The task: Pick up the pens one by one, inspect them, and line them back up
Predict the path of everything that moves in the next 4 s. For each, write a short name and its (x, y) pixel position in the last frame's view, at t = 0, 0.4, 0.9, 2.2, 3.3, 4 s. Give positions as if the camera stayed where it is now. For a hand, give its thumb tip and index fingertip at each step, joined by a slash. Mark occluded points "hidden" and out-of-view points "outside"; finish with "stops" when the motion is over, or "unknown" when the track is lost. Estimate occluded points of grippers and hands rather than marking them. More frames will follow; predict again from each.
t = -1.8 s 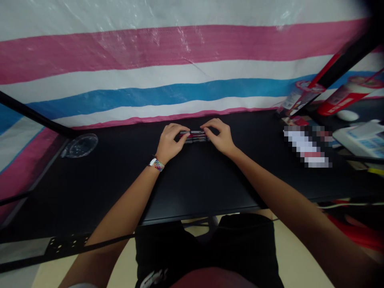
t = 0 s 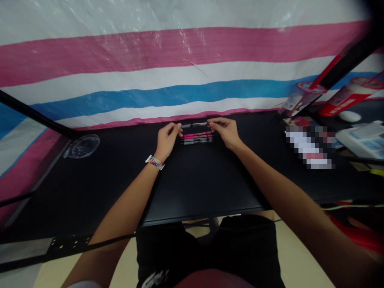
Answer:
left hand: (181, 124)/(181, 130) (176, 122)/(177, 131) (175, 123)/(177, 122) (185, 130)/(181, 116) (182, 126)/(182, 124) (183, 127)/(183, 126)
right hand: (209, 124)/(208, 121) (210, 123)/(209, 120) (216, 121)/(215, 118) (208, 125)/(207, 123) (214, 121)/(203, 120) (215, 121)/(204, 120)

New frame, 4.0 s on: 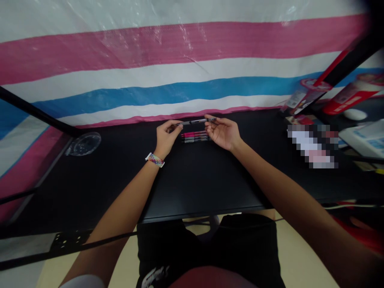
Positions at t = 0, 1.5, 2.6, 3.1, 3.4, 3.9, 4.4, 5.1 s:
black and clear pen: (196, 122) (196, 124) (198, 129) (199, 132) (198, 142) (198, 145) stops
pink pen: (194, 134) (194, 134) (198, 133) (199, 135) (199, 145) (198, 149) stops
pink pen: (195, 136) (195, 136) (198, 135) (199, 137) (199, 148) (198, 152) stops
black and clear pen: (196, 138) (196, 138) (198, 138) (199, 140) (199, 151) (199, 156) stops
black and clear pen: (196, 141) (196, 141) (198, 140) (199, 143) (199, 155) (197, 161) (200, 157) (197, 125)
left hand: (182, 125)/(183, 124) (184, 128)/(186, 125) (183, 125)/(184, 119) (184, 127)/(187, 121) (183, 142)/(188, 134) (179, 146)/(181, 140) (192, 151)/(193, 148) (187, 127)/(186, 130)
right hand: (215, 119)/(204, 118) (210, 122)/(208, 121) (215, 122)/(208, 116) (211, 128)/(204, 119) (212, 136)/(204, 129) (213, 161)/(204, 162) (210, 156)/(208, 156) (207, 124)/(207, 122)

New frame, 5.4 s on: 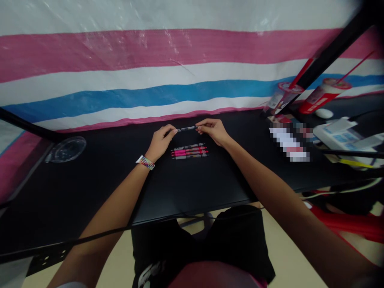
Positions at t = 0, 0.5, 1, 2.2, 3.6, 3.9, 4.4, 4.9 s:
left hand: (177, 131)/(176, 136) (176, 131)/(172, 138) (175, 131)/(179, 130) (175, 128)/(175, 128) (170, 125)/(171, 131) (172, 124)/(171, 135) (169, 124)/(170, 133) (169, 128)/(170, 125)
right hand: (196, 129)/(196, 126) (195, 130)/(195, 127) (194, 129)/(194, 126) (197, 128)/(196, 124) (197, 125)/(196, 122) (197, 126)/(197, 121) (198, 125)/(198, 121) (202, 122)/(201, 119)

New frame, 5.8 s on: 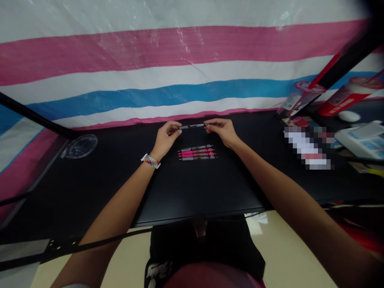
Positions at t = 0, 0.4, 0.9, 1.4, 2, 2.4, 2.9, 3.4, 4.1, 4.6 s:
black and clear pen: (193, 126) (192, 126) (193, 127) (194, 127) (194, 126) (193, 126) (193, 126) (194, 126) (194, 130) (198, 138)
left hand: (182, 129)/(181, 129) (183, 132)/(180, 120) (180, 127)/(183, 128) (183, 131)/(184, 128) (183, 130)/(183, 127) (184, 131)/(184, 125) (182, 127)/(183, 134) (183, 129)/(184, 128) (185, 133)/(185, 130) (189, 139)/(189, 138)
right hand: (205, 127)/(204, 123) (205, 127)/(204, 123) (205, 127)/(204, 124) (207, 125)/(205, 121) (211, 123)/(205, 120) (207, 122)/(203, 119) (205, 123)/(202, 122) (209, 120)/(204, 121) (204, 126)/(203, 124) (206, 133)/(205, 132)

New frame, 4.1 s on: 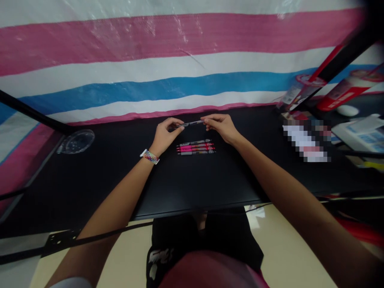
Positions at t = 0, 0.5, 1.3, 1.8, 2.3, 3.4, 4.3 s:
black and clear pen: (196, 153) (196, 153) (196, 153) (191, 158) (194, 137) (197, 125) (193, 125)
black and clear pen: (193, 123) (196, 131) (197, 141) (195, 144) stops
left hand: (184, 128)/(184, 124) (188, 133)/(188, 133) (186, 138)/(189, 140) (186, 136)/(188, 138) (190, 133)/(188, 138) (186, 127)/(185, 127) (181, 120)/(180, 133)
right hand: (203, 120)/(202, 119) (204, 127)/(204, 126) (207, 137)/(203, 137) (194, 160)/(195, 159) (199, 139)/(195, 139) (208, 122)/(209, 121) (205, 125)/(207, 123)

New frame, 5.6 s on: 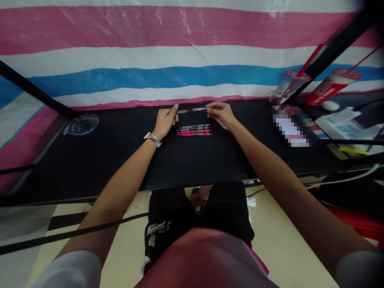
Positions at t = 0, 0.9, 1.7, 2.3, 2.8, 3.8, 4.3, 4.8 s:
left hand: (178, 103)/(177, 120) (183, 106)/(180, 116) (181, 105)/(178, 116) (180, 106)/(176, 114) (187, 114)/(182, 112) (184, 111)/(183, 119) (185, 111)/(184, 111) (185, 111)/(185, 110)
right hand: (206, 111)/(207, 107) (204, 111)/(208, 107) (205, 111)/(207, 108) (209, 108)/(211, 105) (206, 112)/(207, 109) (206, 112)/(207, 110) (212, 103)/(204, 104) (210, 104)/(206, 102)

